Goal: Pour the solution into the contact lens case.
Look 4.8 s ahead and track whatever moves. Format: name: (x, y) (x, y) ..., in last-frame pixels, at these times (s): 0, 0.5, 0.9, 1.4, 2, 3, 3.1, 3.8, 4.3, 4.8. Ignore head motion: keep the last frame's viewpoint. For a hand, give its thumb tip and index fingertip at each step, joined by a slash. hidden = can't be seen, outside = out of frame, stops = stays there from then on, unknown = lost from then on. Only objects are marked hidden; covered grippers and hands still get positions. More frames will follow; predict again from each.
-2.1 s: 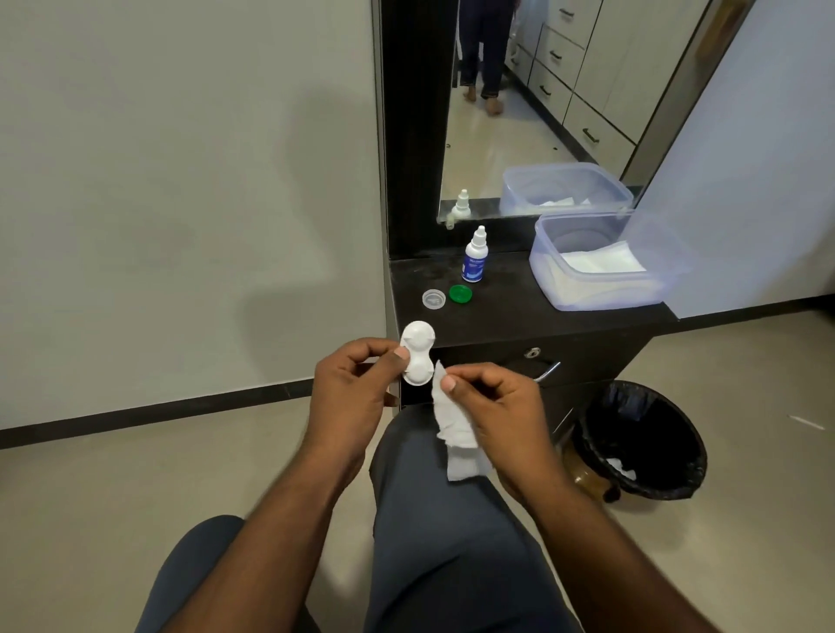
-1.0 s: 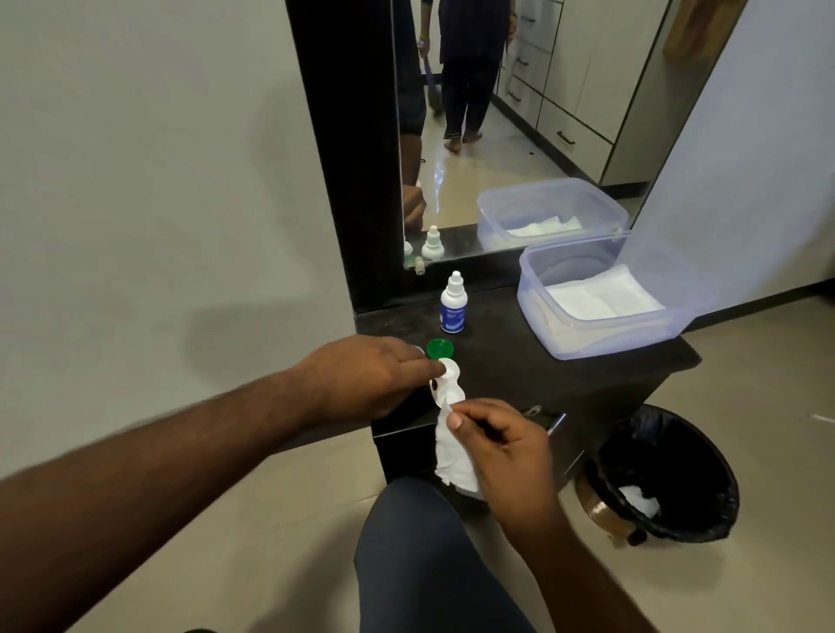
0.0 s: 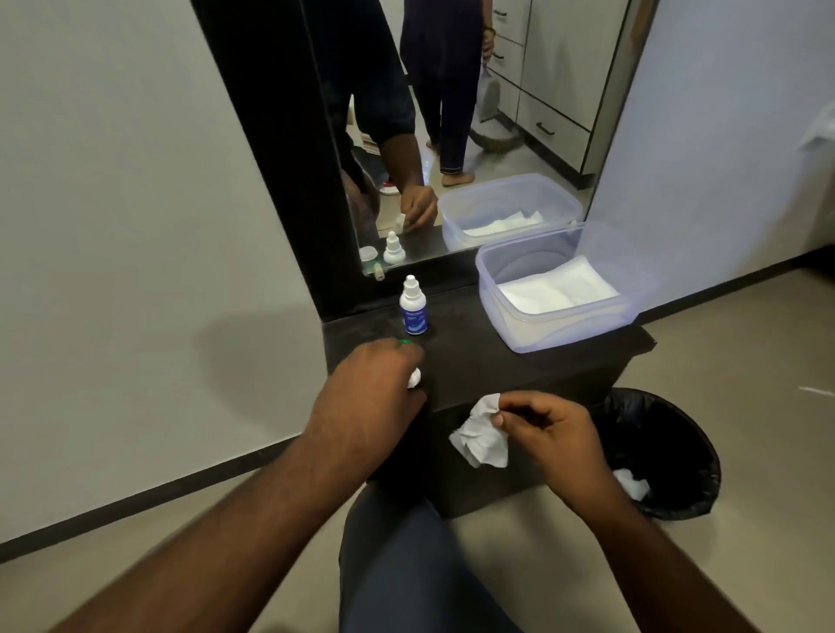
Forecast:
crumpled white tissue: (481, 433) (626, 429) (635, 469) (635, 469) hidden hidden hidden hidden hidden hidden
solution bottle with blue label: (414, 311) (414, 311) (414, 311) (414, 311) (414, 311) (408, 306) (408, 306) (408, 304) (419, 296) (424, 285)
small white bottle cap: (411, 283) (411, 283) (411, 283) (411, 283) (411, 283) (404, 282) (402, 283) (403, 277) (365, 301) (371, 321)
left hand: (428, 382)/(423, 361) (589, 397)/(601, 376) (586, 391)/(588, 373) (593, 379)/(598, 366) (419, 353)/(424, 335) (404, 287)/(403, 261) (410, 288)/(400, 262) (409, 286)/(401, 253) (366, 303)/(369, 285) (375, 326)/(365, 303)
right hand: (495, 420)/(494, 402) (633, 418)/(627, 412) (637, 423)/(625, 420) (650, 355)/(646, 348) (450, 348)/(447, 331) (395, 320)/(389, 296) (397, 320)/(389, 297) (396, 320)/(391, 298) (400, 303)/(408, 274) (403, 293)/(413, 251)

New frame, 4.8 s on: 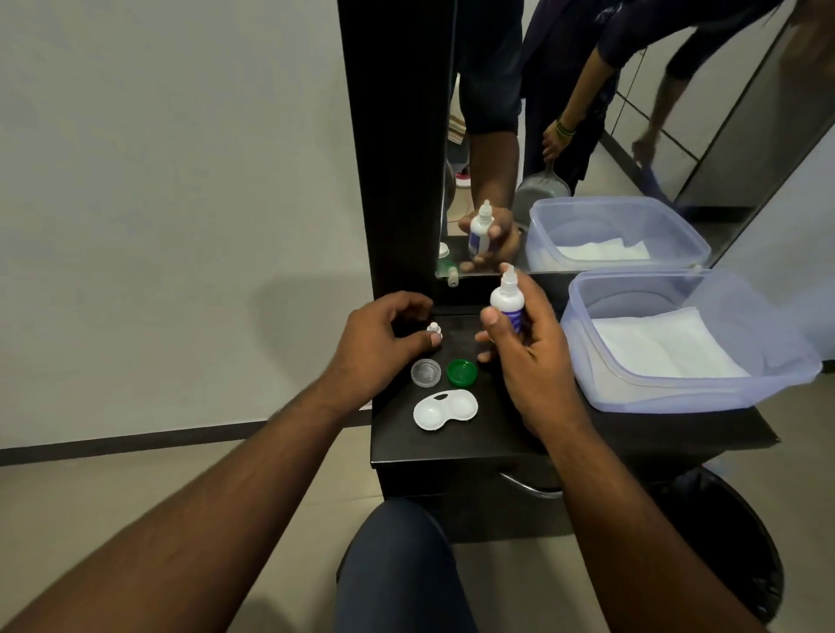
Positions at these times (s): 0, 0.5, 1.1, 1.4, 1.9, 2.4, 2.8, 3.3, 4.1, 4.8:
solution bottle with blue label: (508, 307) (495, 339) (464, 360) (464, 360) (465, 359) stops
left hand: (437, 338)/(432, 309) (452, 440)/(426, 400) (437, 431)/(430, 389) stops
right hand: (483, 311)/(504, 265) (482, 369)/(477, 323) (441, 386)/(445, 356) (446, 382)/(443, 355) (447, 380)/(443, 352) (442, 380)/(448, 349) (447, 381)/(448, 357) (442, 382)/(445, 354) (447, 380)/(445, 358) (444, 372)/(450, 349)

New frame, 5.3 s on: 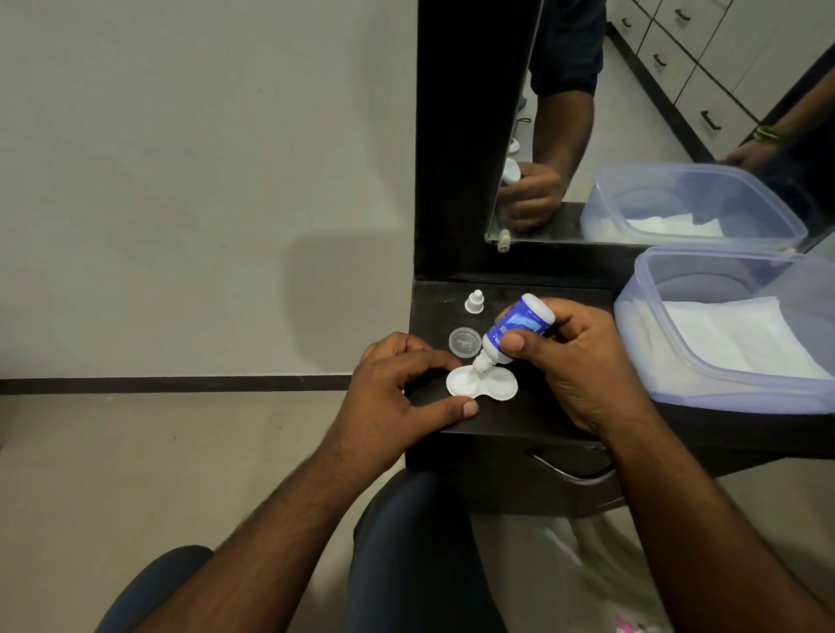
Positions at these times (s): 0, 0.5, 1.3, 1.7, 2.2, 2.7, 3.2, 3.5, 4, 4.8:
solution bottle with blue label: (518, 328) (512, 333) (541, 323) (537, 323) (538, 323) (536, 322) (541, 320) (566, 302) (540, 299) (527, 302)
small white bottle cap: (474, 301) (474, 301) (474, 301) (474, 301) (474, 301) (474, 301) (474, 301) (474, 301) (476, 304) (522, 257)
left hand: (475, 403)/(467, 361) (473, 405)/(464, 363) (474, 402)/(466, 363) (471, 403)/(462, 363) (474, 404)/(465, 363) (473, 403)/(464, 363) (476, 405)/(464, 362) (477, 404)/(464, 364) (483, 291)/(473, 271) (524, 255)/(528, 244)
right hand: (491, 342)/(498, 319) (490, 350)/(490, 325) (511, 311)/(525, 308) (518, 314)/(522, 307) (515, 316)/(522, 308) (515, 311)/(518, 307) (521, 311)/(524, 305) (546, 291)/(552, 289) (518, 320)/(552, 267) (510, 319)/(530, 277)

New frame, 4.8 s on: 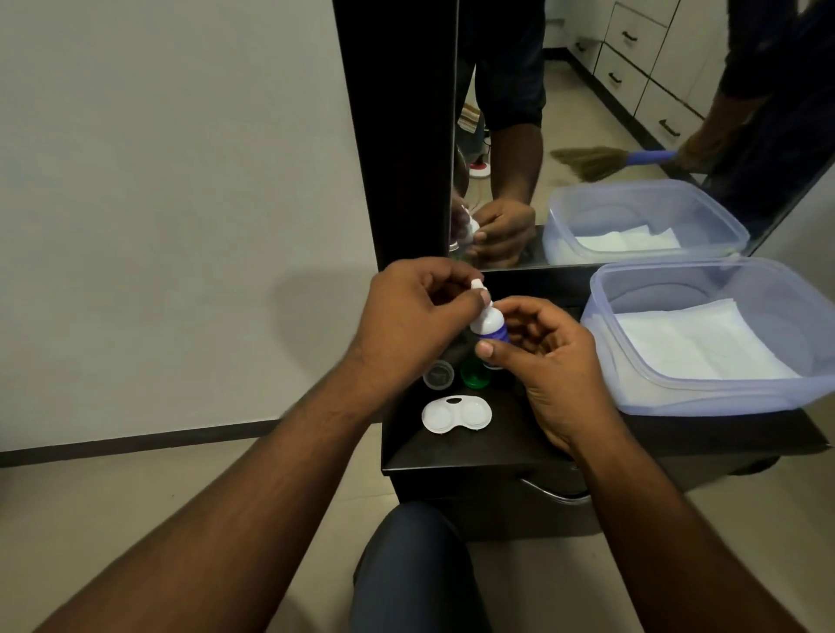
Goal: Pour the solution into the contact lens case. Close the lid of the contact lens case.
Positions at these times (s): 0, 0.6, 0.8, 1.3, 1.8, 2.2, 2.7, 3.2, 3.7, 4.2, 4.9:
small white bottle cap: (479, 291) (479, 293) (476, 299) (474, 305) (476, 291) (482, 294) (500, 296) (506, 304) stops
clear lens case lid: (438, 375) (438, 375) (438, 375) (438, 375) (438, 375) (438, 375) (439, 371) (431, 348) (428, 400) stops
left hand: (481, 289)/(483, 278) (468, 306)/(463, 264) (440, 288)/(456, 273) (461, 288)/(453, 277) (488, 292)/(478, 279) (470, 294)/(481, 268) (459, 381)/(453, 335) (441, 349)/(450, 322) (439, 411)/(426, 392) (443, 422)/(432, 407) (435, 414)/(433, 381)
right hand: (477, 349)/(491, 308) (478, 348)/(488, 316) (474, 352)/(485, 323) (473, 353)/(484, 323) (463, 359)/(476, 306) (472, 351)/(477, 305) (484, 341)/(509, 298) (477, 400)/(484, 367) (465, 427)/(469, 389) stops

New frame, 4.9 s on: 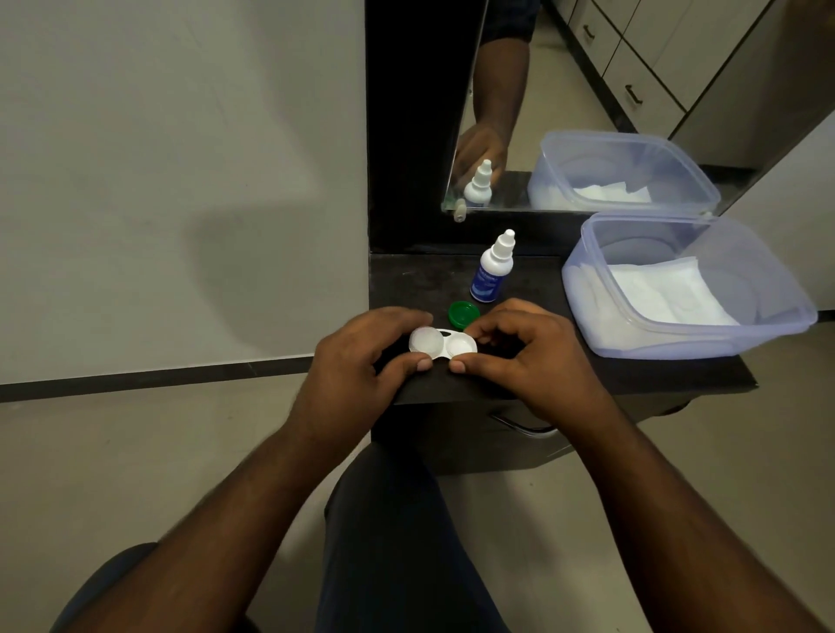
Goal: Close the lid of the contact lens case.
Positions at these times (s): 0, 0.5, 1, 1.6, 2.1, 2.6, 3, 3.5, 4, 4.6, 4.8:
green lens case lid: (463, 313) (463, 313) (463, 313) (463, 313) (485, 328) (495, 326) (468, 337) (462, 340) stops
left hand: (427, 352)/(424, 319) (432, 361)/(428, 342) (424, 334)/(425, 297) (434, 367)/(424, 341) (437, 365)/(426, 336) stops
right hand: (451, 364)/(461, 335) (450, 364)/(461, 335) (451, 364)/(462, 337) (458, 352)/(463, 324) (486, 345)/(487, 325) (488, 344)/(481, 309) (473, 360)/(480, 347) (463, 360)/(465, 338) (464, 362)/(474, 339) (466, 353)/(463, 311) (458, 360)/(454, 315)

